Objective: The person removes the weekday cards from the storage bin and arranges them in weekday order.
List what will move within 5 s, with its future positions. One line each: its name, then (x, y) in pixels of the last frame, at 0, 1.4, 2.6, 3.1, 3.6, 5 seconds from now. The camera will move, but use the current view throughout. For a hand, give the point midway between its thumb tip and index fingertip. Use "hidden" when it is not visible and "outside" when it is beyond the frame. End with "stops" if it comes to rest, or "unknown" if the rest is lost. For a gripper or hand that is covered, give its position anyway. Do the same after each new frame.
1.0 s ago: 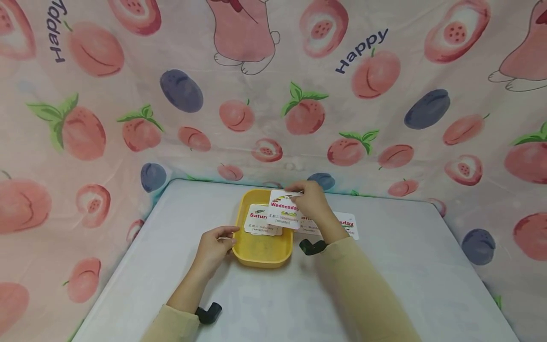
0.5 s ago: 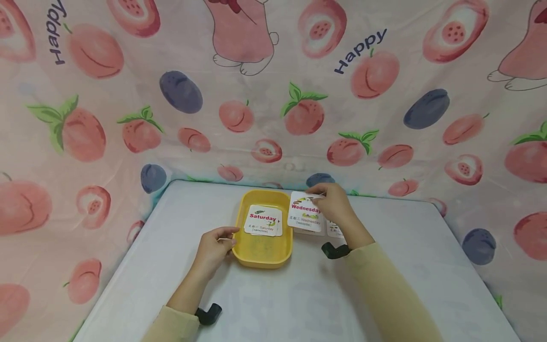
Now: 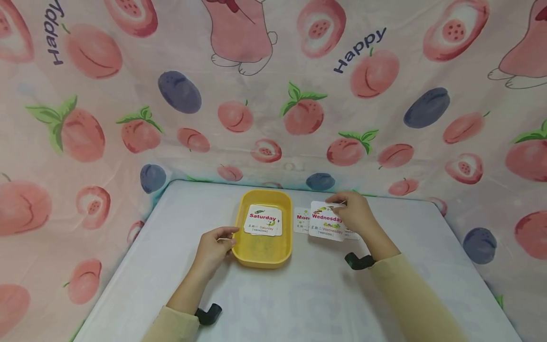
Wednesday flashcard: (327, 220) (372, 228) stops
right hand: (332, 205) (373, 213) (376, 216) (376, 216) (373, 211) (316, 200)

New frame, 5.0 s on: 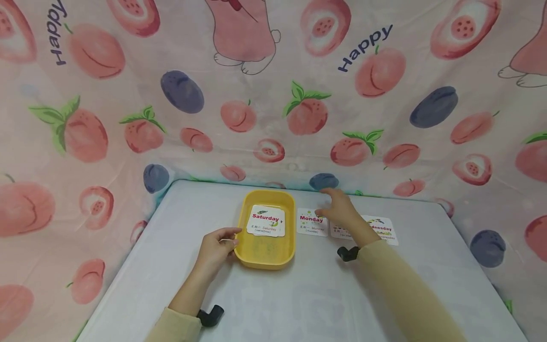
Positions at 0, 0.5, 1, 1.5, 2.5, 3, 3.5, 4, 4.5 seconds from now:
right hand: (319, 201) (307, 195) (297, 188) (283, 185) (261, 200) (260, 210) stops

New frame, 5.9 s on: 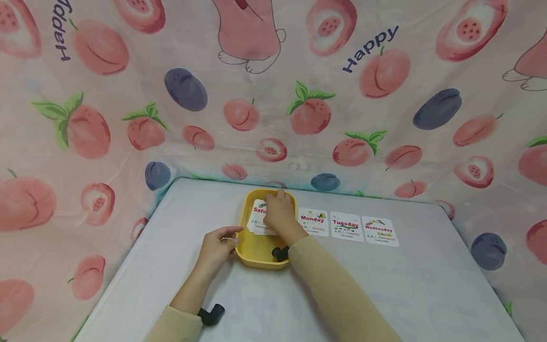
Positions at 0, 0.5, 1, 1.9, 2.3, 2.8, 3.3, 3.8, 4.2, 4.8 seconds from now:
Saturday flashcard: (265, 218) (264, 217) (264, 219) (266, 218) (276, 218) (298, 221) (317, 231) (340, 245) (361, 257) (378, 264)
right hand: (267, 208) (266, 206) (267, 206) (274, 200) (285, 200) (307, 202) (326, 212) (349, 225) (367, 237) (382, 244)

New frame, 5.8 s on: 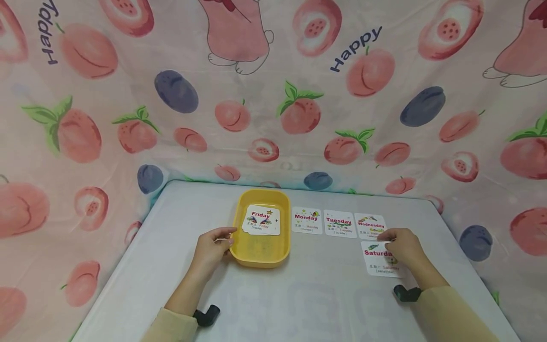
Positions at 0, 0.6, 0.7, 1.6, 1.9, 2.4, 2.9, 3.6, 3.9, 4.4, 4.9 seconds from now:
right hand: (385, 242) (384, 242) (384, 242) (382, 236) (374, 229) (353, 225) (329, 218) (304, 215) (300, 208) (287, 199) (269, 195)

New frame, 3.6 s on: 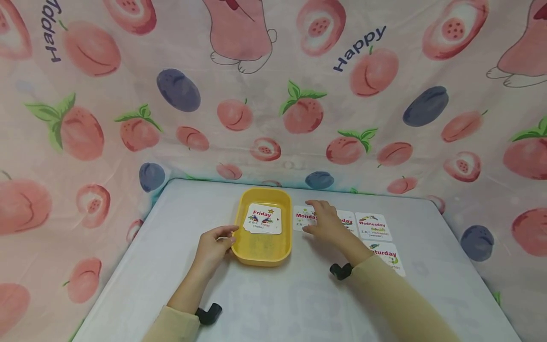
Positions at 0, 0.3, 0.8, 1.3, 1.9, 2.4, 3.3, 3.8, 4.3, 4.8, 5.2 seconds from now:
right hand: (306, 214) (301, 207) (288, 198) (271, 194) (258, 197) (255, 202) (260, 214) (259, 214) (262, 214) (260, 212) (261, 206)

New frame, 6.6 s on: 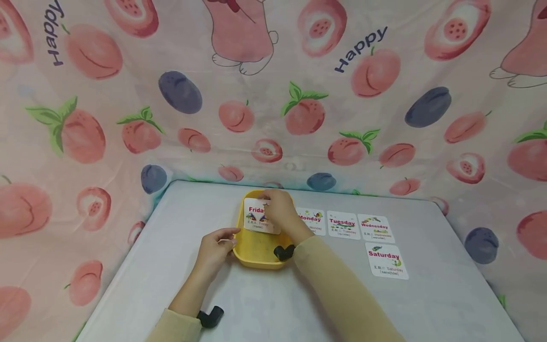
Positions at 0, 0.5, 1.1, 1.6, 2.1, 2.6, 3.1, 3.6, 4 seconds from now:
Friday flashcard: (260, 216) (264, 212) (278, 209) (295, 212) (311, 217) (327, 227) (339, 243) (346, 254) (347, 258)
right hand: (265, 202) (271, 197) (287, 196) (303, 198) (320, 203) (336, 213) (346, 227) (351, 238) (351, 244)

